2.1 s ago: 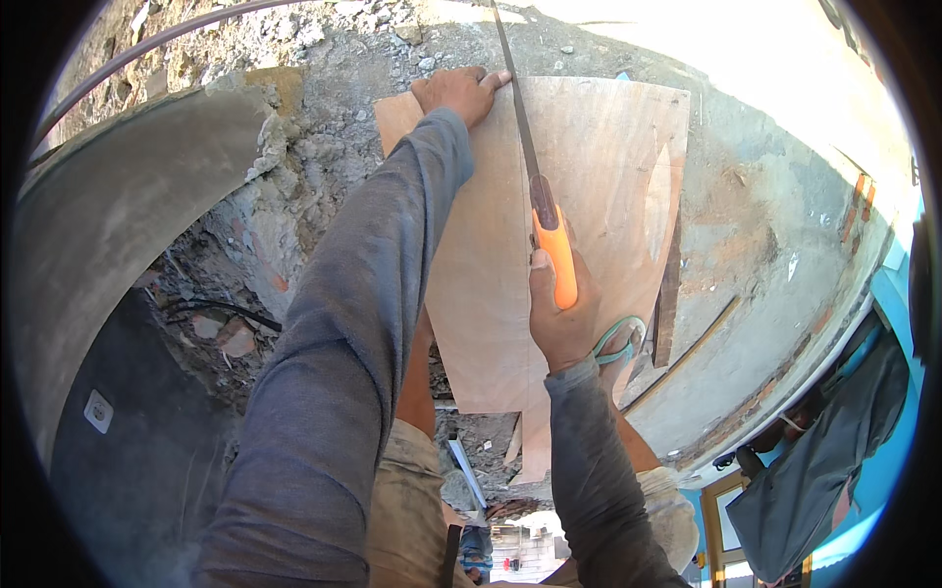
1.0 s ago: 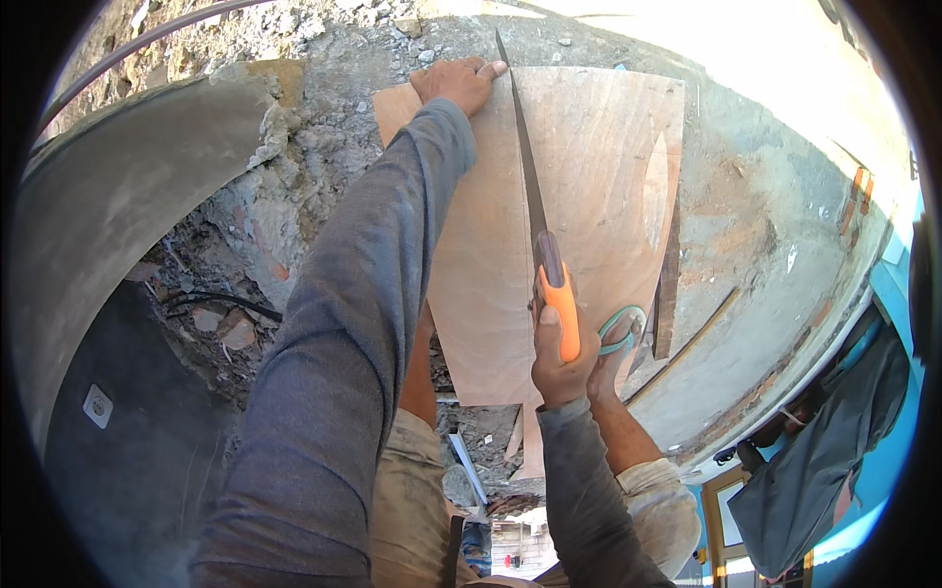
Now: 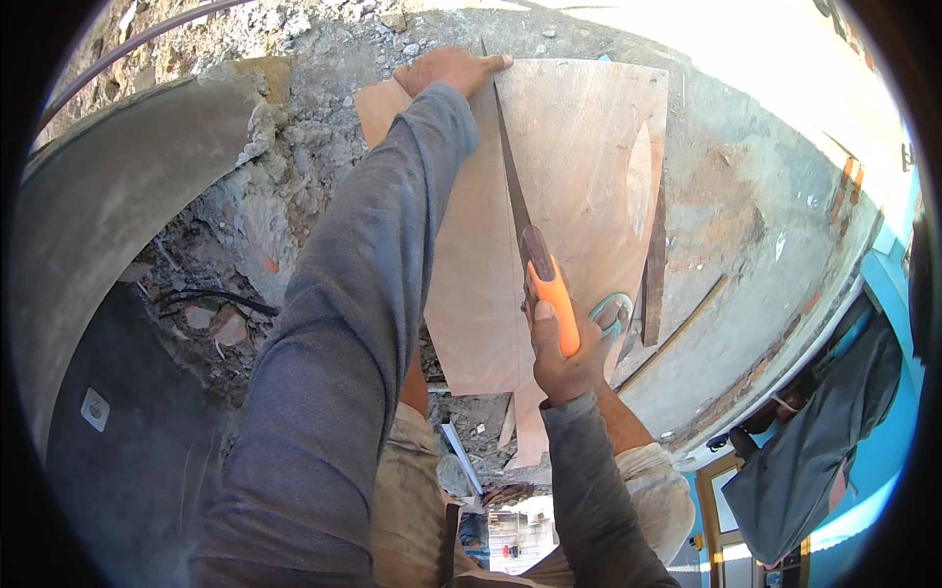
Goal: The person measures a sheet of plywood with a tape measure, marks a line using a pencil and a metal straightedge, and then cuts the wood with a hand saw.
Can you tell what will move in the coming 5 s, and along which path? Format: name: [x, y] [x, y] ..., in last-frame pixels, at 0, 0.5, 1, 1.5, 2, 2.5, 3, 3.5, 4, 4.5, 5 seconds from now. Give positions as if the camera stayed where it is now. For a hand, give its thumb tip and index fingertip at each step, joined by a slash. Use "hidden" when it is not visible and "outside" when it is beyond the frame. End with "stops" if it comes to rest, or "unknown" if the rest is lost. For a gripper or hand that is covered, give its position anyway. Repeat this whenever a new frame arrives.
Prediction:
hand saw with orange handle: [520, 210] [531, 277] [535, 334] [521, 245] [532, 237] [537, 237] [533, 227] [528, 254] [527, 349] [523, 296] [521, 259]
large notched plywood sheet: [508, 228] [514, 226] [517, 227] [515, 230] [520, 282] [520, 282] [520, 282] [518, 238] [510, 245] [518, 250] [510, 254]
left hand: [508, 67]/[463, 67] [502, 63]/[455, 62] [502, 66]/[457, 64] [507, 71]/[460, 64] [342, 305]/[309, 258] [315, 315]/[317, 260] [364, 276]/[336, 232] [513, 61]/[455, 63] [518, 67]/[461, 64] [504, 70]/[448, 65] [501, 77]/[445, 42]
right hand: [546, 344]/[552, 309] [537, 381]/[545, 346] [540, 412]/[551, 373] [529, 350]/[543, 317] [547, 307]/[548, 291] [555, 305]/[550, 295] [541, 302]/[539, 290] [529, 347]/[532, 324] [537, 404]/[545, 375] [527, 390]/[539, 358] [532, 333]/[539, 307]

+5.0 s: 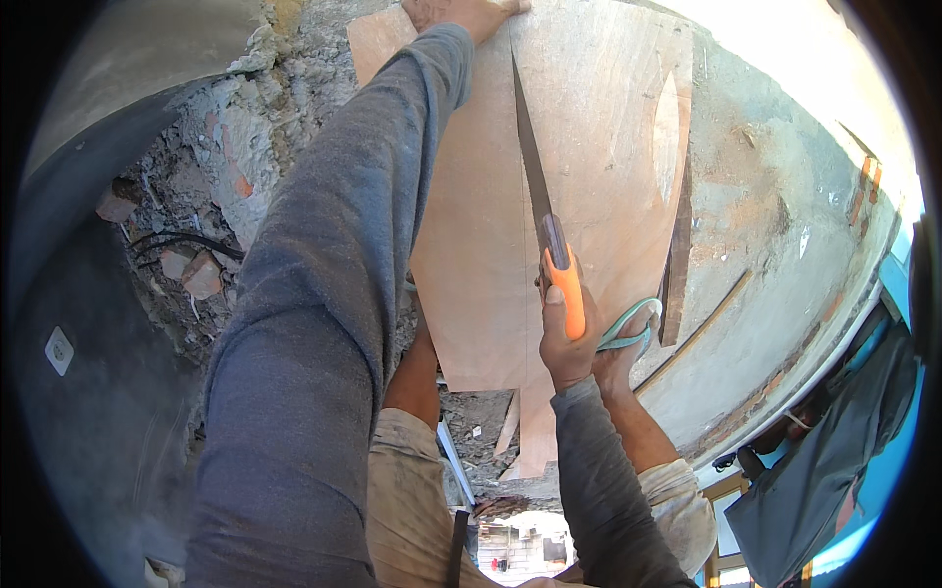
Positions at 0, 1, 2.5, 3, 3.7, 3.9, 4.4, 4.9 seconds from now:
hand saw with orange handle: [540, 201] [590, 135] [541, 217] [543, 292] [545, 305] [536, 204] [538, 316] [541, 213]
large notched plywood sheet: [527, 194] [554, 173] [540, 156] [543, 158] [546, 163] [546, 162] [537, 167] [551, 179]
left hand: [526, 11]/outside [435, 219]/[438, 228] outside outside outside outside [533, 24]/outside [548, 55]/[527, 5]
right hand: [548, 291]/[558, 264] [599, 209]/[588, 209] [540, 318]/[554, 290] [538, 371]/[551, 331] [543, 364]/[549, 342] [547, 288]/[544, 269] [532, 391]/[551, 356] [549, 321]/[546, 299]

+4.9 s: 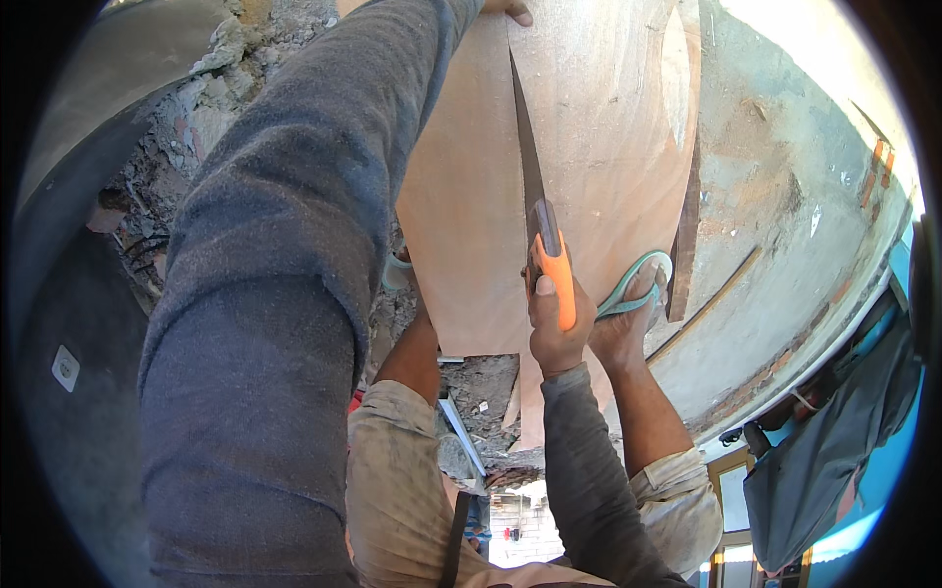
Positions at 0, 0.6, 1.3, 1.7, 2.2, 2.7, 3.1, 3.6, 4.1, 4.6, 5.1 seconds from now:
hand saw with orange handle: [534, 191] [537, 335] [540, 343] [542, 331] [530, 267] [540, 271] [560, 206] [576, 111] [540, 117] [529, 110] [535, 246]
large notched plywood sheet: [545, 153] [539, 168] [544, 174] [543, 174] [533, 170] [539, 187] [564, 144] [551, 115] [537, 94] [525, 80] [513, 109]
left hand: [535, 17]/outside [524, 34]/outside [533, 44]/outside [532, 54]/outside [529, 67]/[516, 23] [494, 68]/[504, 37] outside [386, 177]/[356, 163] [405, 190]/[402, 188] [425, 67]/[371, 69] [421, 62]/[372, 71]
right hand: [546, 309]/[544, 283] [547, 389]/[547, 353] [544, 351]/[547, 324] [538, 392]/[548, 358] [539, 351]/[550, 321] [547, 349]/[561, 314] [570, 312]/[578, 281] [588, 185]/[576, 190] [543, 192]/[543, 195] [536, 227]/[546, 196] [534, 325]/[551, 287]

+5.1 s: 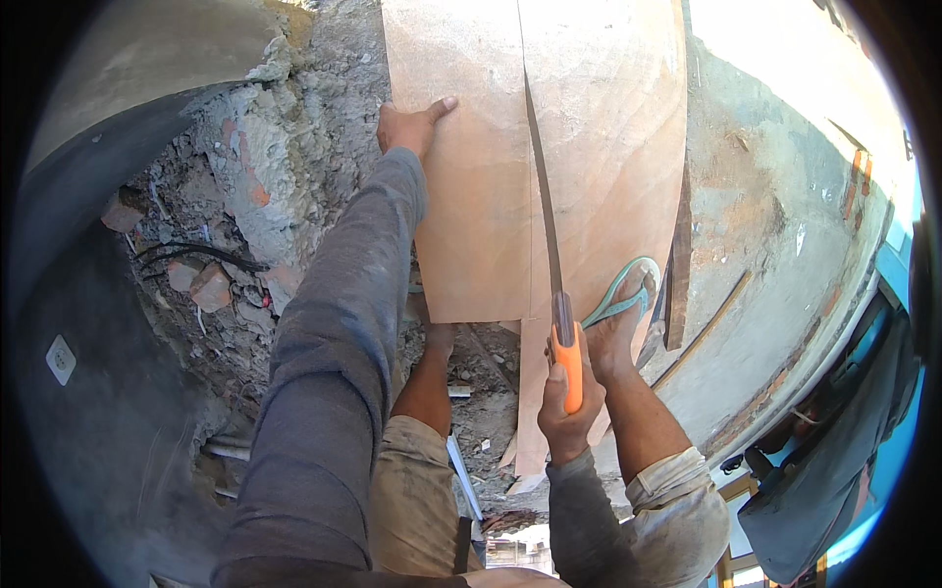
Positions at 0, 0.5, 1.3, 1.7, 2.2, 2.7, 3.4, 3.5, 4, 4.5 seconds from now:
hand saw with orange handle: [555, 268] [551, 216] [539, 212] [543, 217] [551, 228] [541, 326] [540, 364] [552, 260] [553, 252] [546, 231]
large notched plywood sheet: [539, 147] [543, 161] [537, 164] [537, 170] [536, 174] [536, 190] [529, 198] [538, 190] [559, 110] [557, 128]
left hand: [451, 105]/[403, 110] [454, 105]/[402, 110] [448, 106]/[399, 112] [455, 106]/[403, 112] [456, 173]/[422, 168] [458, 202]/[430, 202] [451, 203]/[423, 206] [454, 205]/[427, 207] [449, 182]/[428, 179] [444, 154]/[422, 165]
right hand: [556, 337]/[568, 305] [554, 305]/[556, 289] [547, 291]/[545, 277] [558, 304]/[553, 293] [567, 301]/[560, 287] [544, 382]/[556, 355] [580, 340]/[562, 326] [559, 348]/[556, 330] [546, 329]/[555, 307] [546, 330]/[549, 310]

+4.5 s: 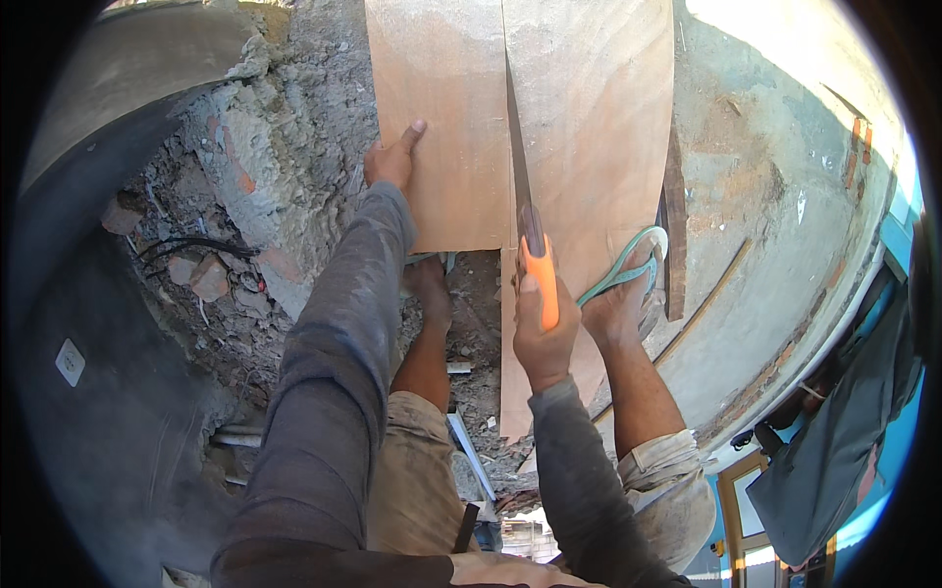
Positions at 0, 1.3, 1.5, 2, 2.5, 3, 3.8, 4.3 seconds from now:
hand saw with orange handle: [524, 196] [517, 276] [519, 259] [507, 245] [512, 330] [519, 279] [500, 256] [508, 310]
large notched plywood sheet: [523, 91] [517, 124] [521, 111] [517, 121] [515, 130] [519, 133] [500, 149] [502, 167]
left hand: [424, 130]/[405, 144] [412, 141]/[395, 152] [414, 131]/[397, 142] [415, 138]/[400, 146] [408, 145]/[392, 153] [418, 150]/[399, 158] [409, 152]/[396, 157] [410, 153]/[395, 160]
right hand: [530, 295]/[533, 275] [515, 359]/[525, 333] [523, 346]/[526, 323] [514, 343]/[525, 313] [515, 382]/[520, 357] [520, 375]/[536, 343] [513, 337]/[539, 310] [510, 386]/[551, 354]

